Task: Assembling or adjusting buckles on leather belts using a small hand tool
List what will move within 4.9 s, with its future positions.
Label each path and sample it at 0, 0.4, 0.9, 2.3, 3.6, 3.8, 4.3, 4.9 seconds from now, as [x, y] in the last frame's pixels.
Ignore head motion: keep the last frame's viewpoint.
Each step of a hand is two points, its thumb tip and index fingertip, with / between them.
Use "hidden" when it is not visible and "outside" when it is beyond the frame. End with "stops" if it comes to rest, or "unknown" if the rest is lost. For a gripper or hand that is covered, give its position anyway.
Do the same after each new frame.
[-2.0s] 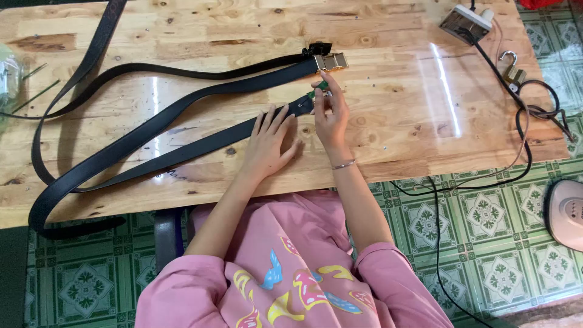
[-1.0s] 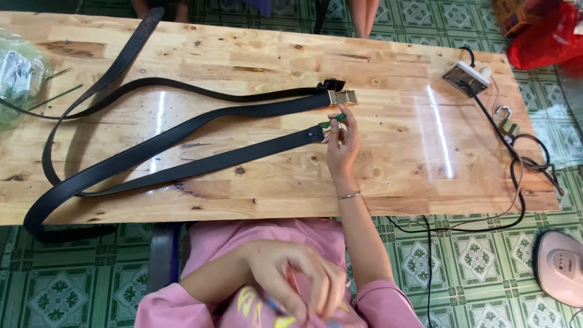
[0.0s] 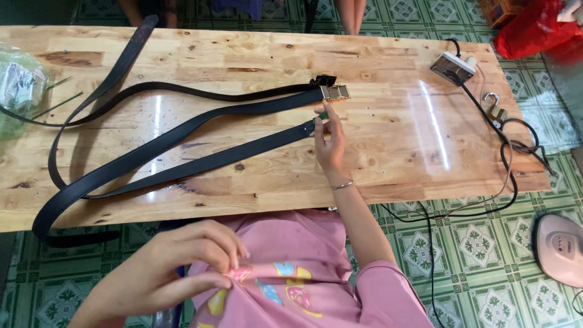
green-handled screwdriver: [322, 116] [329, 114] [325, 121] [357, 103] [346, 111] [351, 109] [339, 116] [336, 121]
black belt with black buckle: [151, 86] [151, 86] [151, 86] [168, 90] [160, 94] stops
black pin-buckle belt strap: [150, 180] [150, 180] [161, 181] [168, 181] stops
metal pin buckle with leather tab: [312, 127] [312, 127] [314, 131] [329, 133] stops
left hand: [227, 285]/[229, 281] [276, 239]/[278, 232] [311, 142]/[301, 124] [316, 86]/[313, 79] [310, 150]/[311, 136] [312, 136]/[309, 121] [314, 134]/[309, 120] [311, 130]/[307, 119]
right hand: [318, 121]/[326, 103] [328, 119]/[335, 101] [315, 119]/[325, 112] [369, 101]/[363, 100] [361, 98]/[358, 100] [364, 98]/[364, 99] [347, 100]/[349, 99] [345, 105]/[337, 114]

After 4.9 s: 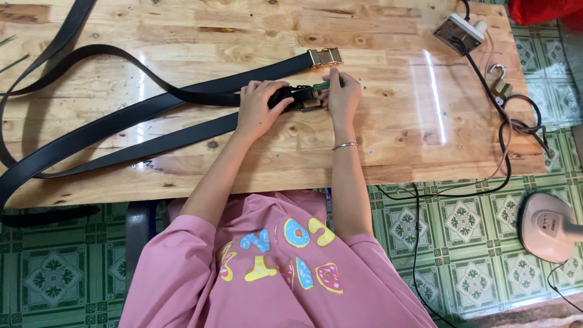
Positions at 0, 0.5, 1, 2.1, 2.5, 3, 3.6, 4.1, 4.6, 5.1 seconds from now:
green-handled screwdriver: [321, 87] [318, 78] [316, 78] [284, 93] [334, 75] [337, 76] [327, 76] [315, 76] [317, 74] [321, 74]
left hand: [291, 97]/[288, 84] [292, 97]/[288, 85] [289, 93]/[284, 80] [286, 100]/[284, 93] [291, 100]/[291, 90] [292, 101]/[289, 91] [289, 102]/[278, 89] [274, 104]/[270, 89] [276, 100]/[275, 90] [283, 102]/[283, 91]
right hand: [331, 69]/[323, 79] [324, 65]/[318, 73] [326, 67]/[313, 74] [274, 94]/[278, 91] [350, 68]/[327, 71] [354, 67]/[331, 71] [342, 66]/[320, 71] [308, 74]/[299, 82] [310, 72]/[299, 82] [331, 67]/[313, 72]

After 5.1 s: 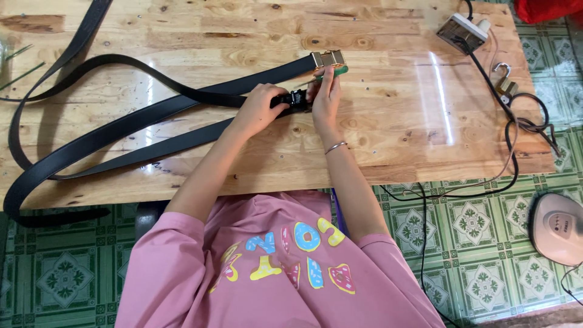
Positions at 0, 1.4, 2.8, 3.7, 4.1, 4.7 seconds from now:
green-handled screwdriver: [324, 77] [313, 96] [314, 98] [333, 78] [328, 87] [341, 71]
left hand: [287, 105]/[287, 93] [285, 106]/[279, 84] [300, 97]/[301, 95] [302, 43]/[303, 35] [298, 64]/[299, 45] [302, 112]/[292, 97]
right hand: [334, 70]/[317, 75] [296, 105]/[306, 91] [300, 102]/[308, 85] [326, 73]/[329, 71] [321, 87]/[324, 81] [333, 69]/[331, 64]

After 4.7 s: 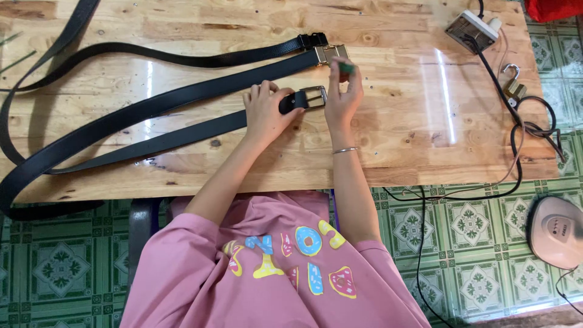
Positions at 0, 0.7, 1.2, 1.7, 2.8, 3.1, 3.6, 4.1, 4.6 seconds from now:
green-handled screwdriver: [344, 68] [353, 69] [356, 69] [349, 69] [321, 72] [316, 74] [311, 84] stops
left hand: [303, 109]/[292, 94] [309, 108]/[302, 89] [305, 108]/[307, 99] [306, 109]/[305, 100] [302, 112]/[289, 98] stops
right hand: [335, 66]/[334, 61] [349, 66]/[343, 71] [352, 64]/[347, 73] [343, 66]/[337, 70] [313, 75]/[313, 78] [310, 77]/[306, 63] [310, 74]/[322, 66] [313, 77]/[312, 62] [301, 77]/[302, 67]

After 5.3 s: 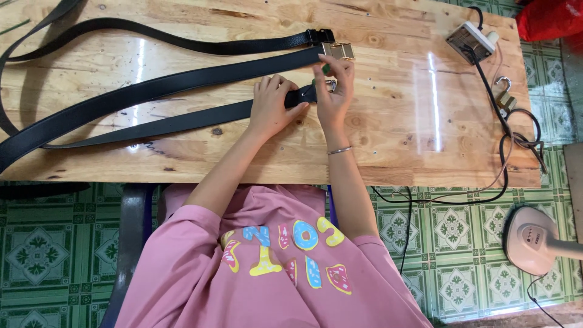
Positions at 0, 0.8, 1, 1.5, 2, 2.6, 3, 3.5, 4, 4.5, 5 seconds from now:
green-handled screwdriver: [325, 70] [320, 76] [325, 69] [321, 76] [322, 77] [319, 76] [351, 74] [351, 76] [342, 79] stops
right hand: [317, 66]/[320, 56] [324, 65]/[330, 53] [321, 68]/[322, 58] [323, 65]/[335, 51] [329, 72]/[327, 57] [327, 68]/[341, 48] [363, 71]/[372, 55] [365, 71]/[374, 60] [349, 70]/[355, 57] [353, 71]/[362, 58] [354, 71]/[362, 59]

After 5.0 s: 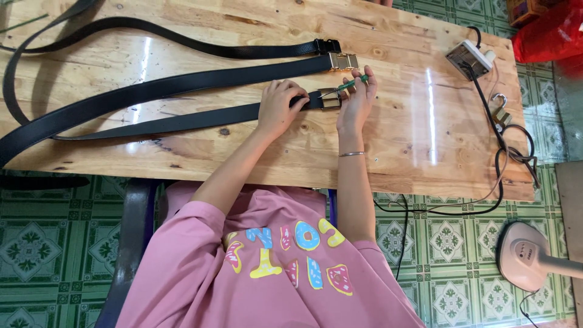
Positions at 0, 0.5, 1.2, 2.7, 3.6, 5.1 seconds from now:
green-handled screwdriver: [346, 86] [345, 85] [346, 85] [336, 92] [351, 87] [341, 89]
left hand: [308, 98]/[306, 98] [293, 89]/[296, 88] [291, 93]/[294, 92] [321, 112]/[314, 96] [302, 99]/[305, 99] [303, 108]/[305, 94]
right hand: [358, 80]/[366, 69] [356, 79]/[365, 68] [358, 80]/[366, 67] [327, 89]/[324, 73] [341, 80]/[345, 67] [330, 87]/[327, 70]

